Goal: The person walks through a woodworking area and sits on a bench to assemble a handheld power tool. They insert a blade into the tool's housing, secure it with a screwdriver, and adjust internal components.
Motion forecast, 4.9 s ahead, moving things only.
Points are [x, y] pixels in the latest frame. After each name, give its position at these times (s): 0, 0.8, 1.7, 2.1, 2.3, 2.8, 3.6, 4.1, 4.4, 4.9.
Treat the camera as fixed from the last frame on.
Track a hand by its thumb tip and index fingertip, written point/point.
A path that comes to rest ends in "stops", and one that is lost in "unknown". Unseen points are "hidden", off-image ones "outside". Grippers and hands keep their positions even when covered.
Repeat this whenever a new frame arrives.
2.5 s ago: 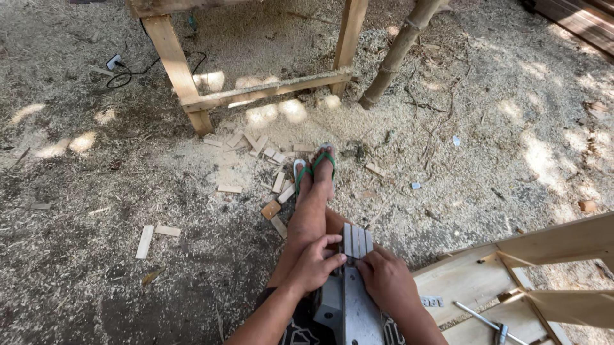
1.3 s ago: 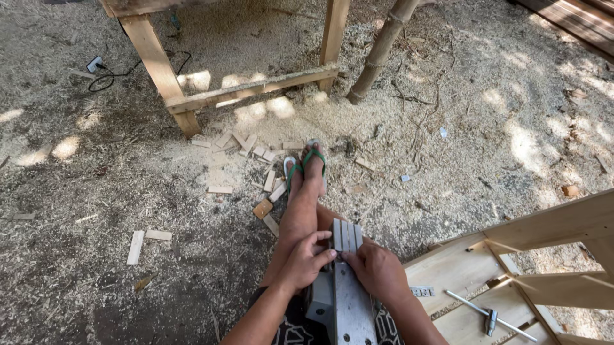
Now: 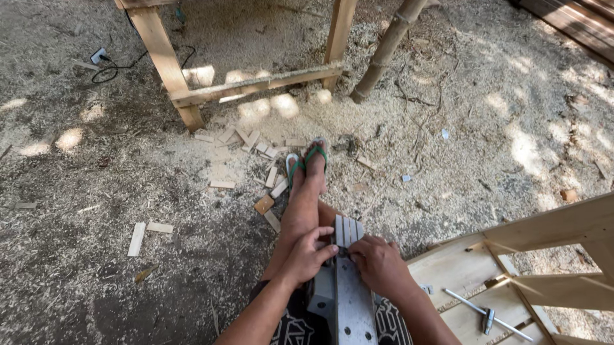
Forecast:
gray electric hand planer: [345, 280] [345, 279] [344, 280] [345, 282] [345, 281] [345, 281] [344, 281] [344, 280] [347, 286] [362, 302]
left hand: [337, 247]/[333, 230] [337, 247]/[333, 231] [336, 248]/[332, 232] [336, 249]/[332, 232] [336, 249]/[332, 232] [336, 248]/[332, 232] [336, 249]/[331, 232] [336, 248]/[331, 230] [337, 253]/[333, 233] [354, 293]/[345, 255]
right hand: [352, 254]/[354, 253] [353, 256]/[352, 254] [349, 254]/[354, 253] [351, 254]/[357, 256] [351, 256]/[352, 253] [349, 254]/[353, 252] [351, 253]/[354, 255] [350, 251]/[354, 251] [368, 253]/[371, 252] [371, 304]/[377, 268]

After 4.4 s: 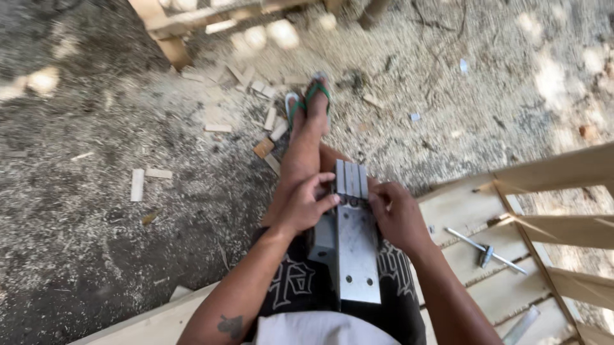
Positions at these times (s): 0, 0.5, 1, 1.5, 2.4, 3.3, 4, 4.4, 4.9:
gray electric hand planer: [349, 230] [364, 248] [347, 261] [351, 250] [360, 263] [349, 260] [331, 264] [338, 263] [329, 265]
metal try square: [520, 328] [520, 328] [520, 328] [520, 328] [520, 328] [520, 328] outside [530, 335] [340, 220]
left hand: [339, 197]/[335, 176] [357, 240]/[348, 202] [344, 258]/[301, 204] [357, 220]/[329, 163] [346, 239]/[328, 190] [337, 229]/[338, 222] [321, 267]/[316, 244] [320, 268]/[315, 244] [315, 261]/[311, 243]
right hand: [372, 197]/[375, 195] [374, 248]/[381, 212] [358, 260]/[363, 213] [366, 237]/[365, 210] [374, 254]/[358, 221] [361, 246]/[346, 219] [515, 325]/[519, 334] [537, 317]/[533, 319] [329, 218]/[331, 218]

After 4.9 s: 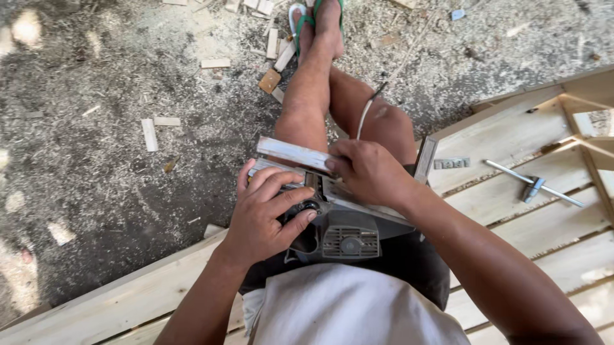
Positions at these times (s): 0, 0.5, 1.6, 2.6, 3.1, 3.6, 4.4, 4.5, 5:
metal try square: [341, 168] [342, 176] [344, 181] [342, 179] [342, 181] [342, 182] [339, 182] [339, 181] [347, 185]
left hand: [314, 215]/[310, 195] [310, 224]/[304, 194] [306, 228]/[307, 195] [305, 225]/[304, 192] stops
right hand: [332, 162]/[335, 161] [330, 172]/[338, 171] [329, 177]/[333, 178] [327, 176]/[328, 177] [326, 177]/[327, 178] [327, 180]/[326, 180] [327, 178]/[325, 178] [327, 178]/[325, 178] [331, 181]/[329, 181]

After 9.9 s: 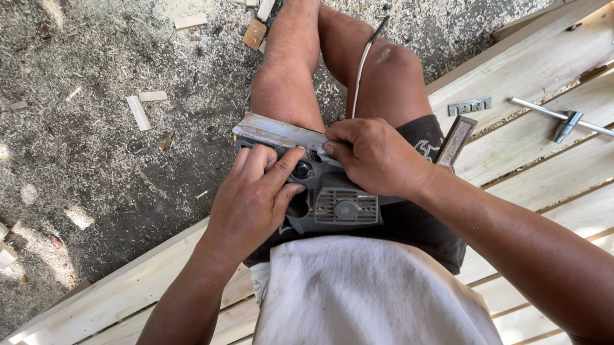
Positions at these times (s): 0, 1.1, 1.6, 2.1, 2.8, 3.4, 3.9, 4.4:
gray electric hand planer: [328, 188] [327, 185] [326, 187] [320, 184] [318, 184] [332, 178] [343, 174] [345, 176]
metal try square: [338, 147] [339, 128] [335, 135] [332, 134] [332, 134] [343, 131] [343, 131] [351, 129]
left hand: [300, 189]/[301, 147] [297, 190]/[296, 148] [298, 193]/[298, 150] [292, 189]/[293, 148] [290, 190]/[288, 149] [307, 190]/[306, 145] [308, 190]/[302, 148] [305, 189]/[299, 151]
right hand: [328, 147]/[326, 145] [324, 128]/[324, 127] [320, 134]/[321, 133] [316, 133]/[319, 133] [314, 132]/[317, 131] [330, 128]/[333, 128] [334, 129]/[334, 132] [339, 129]/[341, 136]

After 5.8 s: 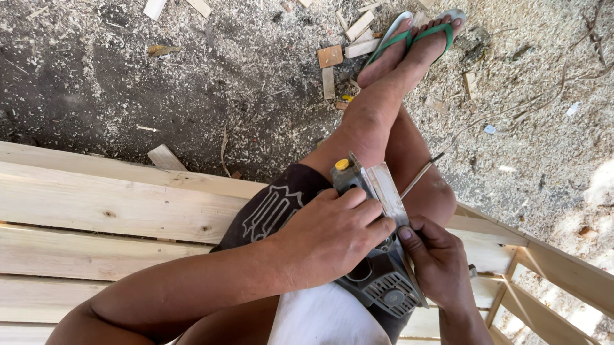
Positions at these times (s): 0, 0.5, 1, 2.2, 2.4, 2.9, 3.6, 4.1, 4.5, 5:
gray electric hand planer: [382, 254] [382, 251] [372, 244] [389, 228] [437, 217] [408, 218] [413, 218] [416, 220] [413, 220] [408, 220]
metal try square: [403, 225] [429, 226] [426, 302] outside stops
left hand: [369, 245]/[387, 226] [350, 244]/[378, 216] [329, 237]/[359, 202] [348, 178]/[346, 123] [459, 181]/[455, 107] [423, 196]/[447, 126] [419, 190]/[438, 119] [428, 185]/[449, 138] [414, 191]/[411, 188] [404, 194]/[402, 193]
right hand: [403, 229]/[395, 228] [411, 219]/[404, 216] [424, 283]/[423, 283] [395, 306]/[440, 229] [390, 284]/[485, 240] [347, 280]/[425, 259] [462, 240]/[471, 227] [445, 218]/[449, 212] [442, 212]/[445, 216] [441, 209]/[440, 216]

